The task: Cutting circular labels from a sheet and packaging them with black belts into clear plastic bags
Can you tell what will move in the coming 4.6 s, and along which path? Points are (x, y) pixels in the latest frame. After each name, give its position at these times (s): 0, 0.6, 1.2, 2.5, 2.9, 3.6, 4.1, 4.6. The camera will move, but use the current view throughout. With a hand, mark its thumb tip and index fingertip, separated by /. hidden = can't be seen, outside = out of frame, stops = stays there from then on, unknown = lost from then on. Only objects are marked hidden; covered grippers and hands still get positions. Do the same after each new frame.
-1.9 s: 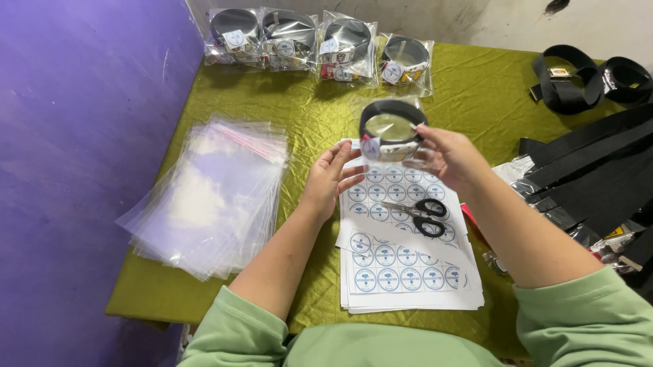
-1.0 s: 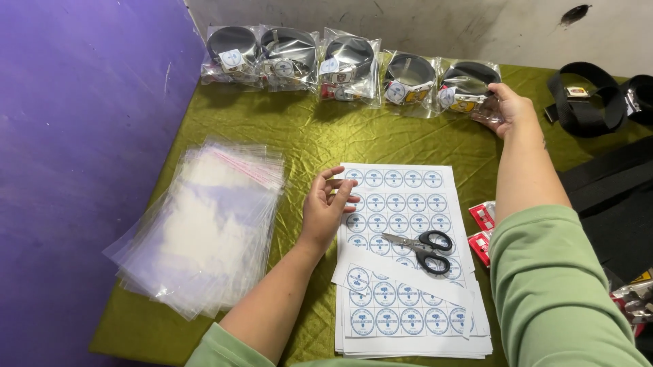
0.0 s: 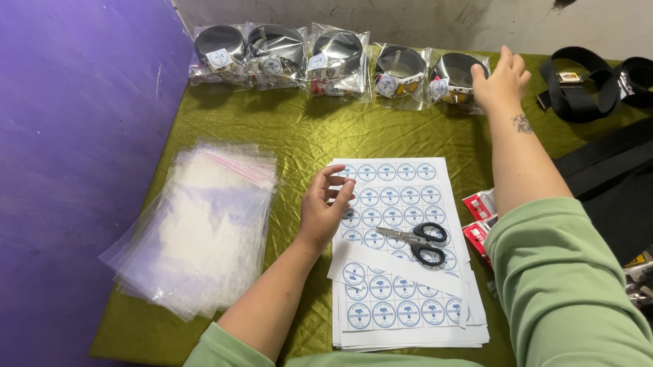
black webbing belt with metal buckle: hidden hidden hidden hidden (557, 215) (528, 208) (453, 188) (484, 223)
left hand: (351, 184)/(345, 171) (364, 223)/(359, 211) (359, 220)/(354, 205) (445, 230)/(459, 231) (506, 232)/(498, 222) (466, 202)/(466, 198) (282, 144)/(274, 130) (460, 207)/(453, 172)
right hand: (479, 65)/(505, 48) (439, 216)/(438, 191) (525, 215)/(511, 202) (526, 197)/(540, 213) (536, 217)/(552, 231) (522, 217)/(523, 202) (531, 209)/(524, 205) (540, 201)/(527, 203)

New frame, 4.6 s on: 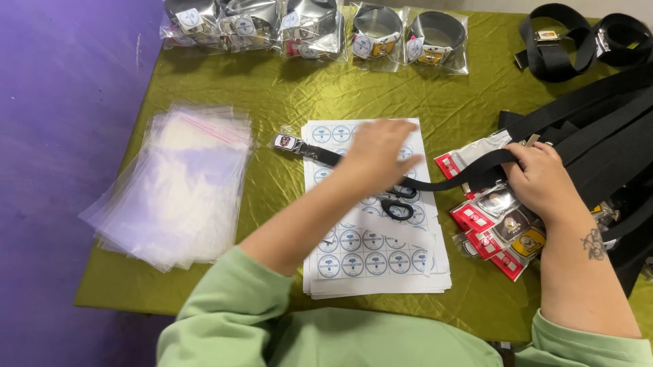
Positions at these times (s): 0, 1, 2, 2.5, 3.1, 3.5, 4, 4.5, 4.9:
black webbing belt with metal buckle: (454, 181) (318, 34) (284, 168) (283, 171) (314, 163) (314, 160) (307, 170) (306, 174) (326, 171)
left hand: (424, 160)/(418, 127) (236, 24)/(245, 23) (370, 170)/(360, 172) (381, 170)/(358, 178) (315, 153)/(307, 174) (306, 152)/(304, 167) (341, 161)/(332, 178) (352, 169)/(335, 182) (317, 164)/(310, 180)
right hand: (506, 157)/(496, 161) (507, 146)/(499, 160) (399, 178)/(380, 163) (386, 167)/(382, 175) (451, 126)/(443, 139) (464, 108)/(458, 122) (415, 131)/(416, 105) (408, 155)/(407, 167) (449, 132)/(445, 153)

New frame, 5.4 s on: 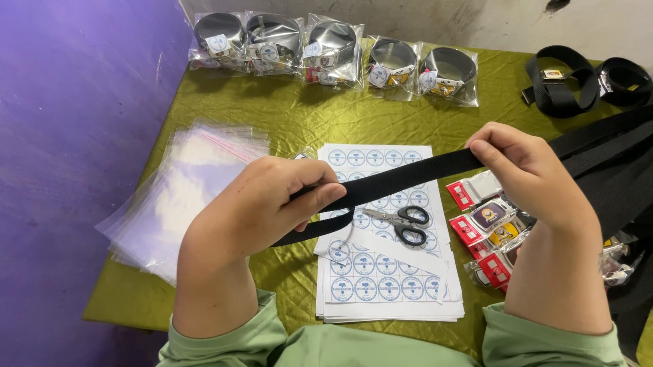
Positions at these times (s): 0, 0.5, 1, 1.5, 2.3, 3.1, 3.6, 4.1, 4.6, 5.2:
black webbing belt with metal buckle: (352, 195) (366, 205) (379, 190) (382, 180) (399, 192) (413, 165) (417, 175) (456, 131) (433, 126) (403, 187)
left hand: (336, 193)/(330, 204) (371, 200)/(347, 212) (346, 191)/(339, 202) (320, 188)/(314, 202) (367, 193)/(355, 205) (349, 180)/(340, 196) (366, 178)/(352, 191) (331, 164)/(325, 173) (353, 149)/(346, 157) (355, 143)/(345, 157)
right hand: (476, 142)/(473, 162) (406, 165)/(397, 173) (460, 166)/(457, 181) (474, 151)/(468, 165) (436, 179)/(432, 187) (460, 149)/(458, 156) (428, 170)/(426, 174) (505, 111)/(501, 115) (453, 140)/(450, 128) (404, 190)/(399, 152)

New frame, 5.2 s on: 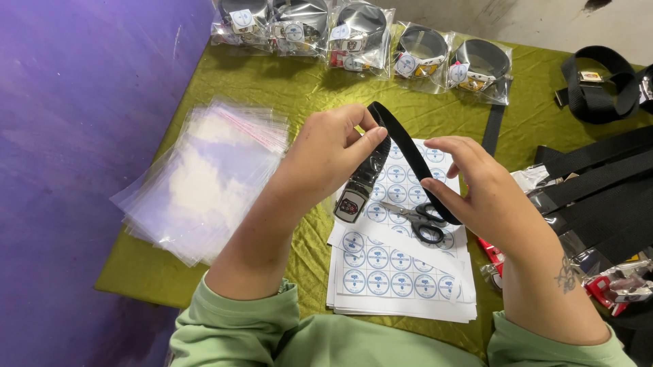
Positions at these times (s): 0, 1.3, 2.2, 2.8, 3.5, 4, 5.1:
black webbing belt with metal buckle: (428, 183) (415, 194) (409, 190) (440, 179) (411, 175) (402, 179) (356, 191)
left hand: (383, 133)/(372, 147) (398, 185)/(398, 191) (385, 191)/(384, 186) (392, 178)/(384, 167) (401, 182)/(395, 173) (368, 170)/(364, 175) (383, 179)/(396, 175)
right hand: (428, 186)/(427, 146) (420, 189)/(402, 171) (402, 200)/(402, 191) (448, 190)/(457, 192) (453, 187)/(451, 188) (468, 187)/(461, 183) (469, 169)/(466, 168)

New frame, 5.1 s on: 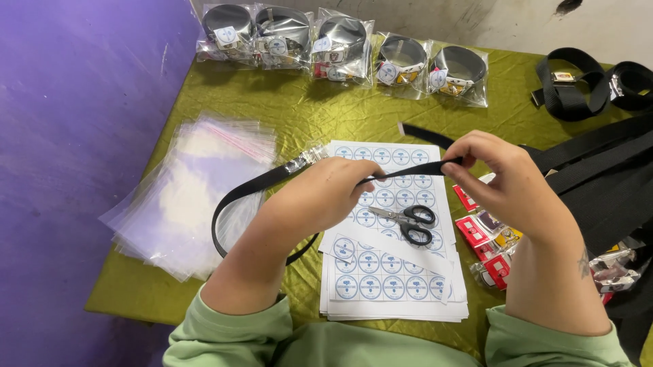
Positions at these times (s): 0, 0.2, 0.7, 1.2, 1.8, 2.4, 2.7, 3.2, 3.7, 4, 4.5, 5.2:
black webbing belt with metal buckle: (342, 196) (343, 194) (342, 235) (342, 220) (343, 208) (345, 201) (345, 200) (366, 192) (376, 185) (381, 190) (381, 196) (369, 206)
left hand: (366, 183)/(380, 179) (346, 179)/(367, 182) (343, 189)/(348, 176) (370, 228)/(366, 217) (355, 208)/(362, 203) (367, 201)/(376, 192) (367, 199)/(379, 191) (364, 199)/(374, 185) (373, 183)/(377, 178) (370, 191)/(382, 166) (380, 189)/(375, 170) (282, 162)/(283, 164)
right hand: (448, 169)/(444, 169) (443, 147)/(451, 163) (445, 167)/(443, 135) (438, 166)/(431, 165) (431, 172)/(427, 165) (416, 175)/(408, 164) (414, 164)/(416, 159) (410, 182)/(409, 183) (408, 181)/(408, 179) (415, 177)/(411, 173) (394, 186)/(396, 177) (405, 181)/(402, 181)

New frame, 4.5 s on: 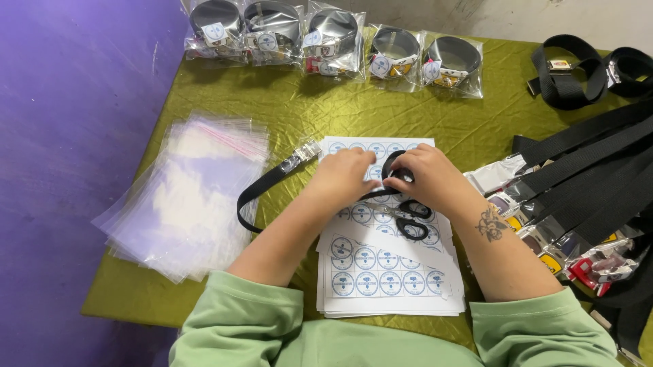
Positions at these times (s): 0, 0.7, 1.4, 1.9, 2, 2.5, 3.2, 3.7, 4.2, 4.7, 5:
black webbing belt with metal buckle: (377, 191) (365, 201) (368, 199) (369, 191) (370, 190) (377, 186) (381, 176) (388, 171) (375, 161) (386, 165) (385, 162)
left hand: (376, 183)/(371, 164) (277, 159)/(278, 160) (282, 145)/(280, 145) (278, 130)/(277, 130) (283, 132)/(281, 126) (301, 138)/(299, 134) (302, 149)/(314, 144) (316, 139)/(326, 138) (335, 165)/(347, 146) (319, 156)/(331, 152) (331, 159)/(333, 167)
right hand: (390, 180)/(392, 171) (402, 175)/(398, 175) (395, 181)/(397, 171) (408, 186)/(404, 186) (416, 180)/(414, 182) (421, 179)/(417, 157) (379, 182)/(383, 172) (383, 194)/(376, 183) (381, 187)/(373, 172) (422, 181)/(409, 177) (382, 195)/(380, 185)

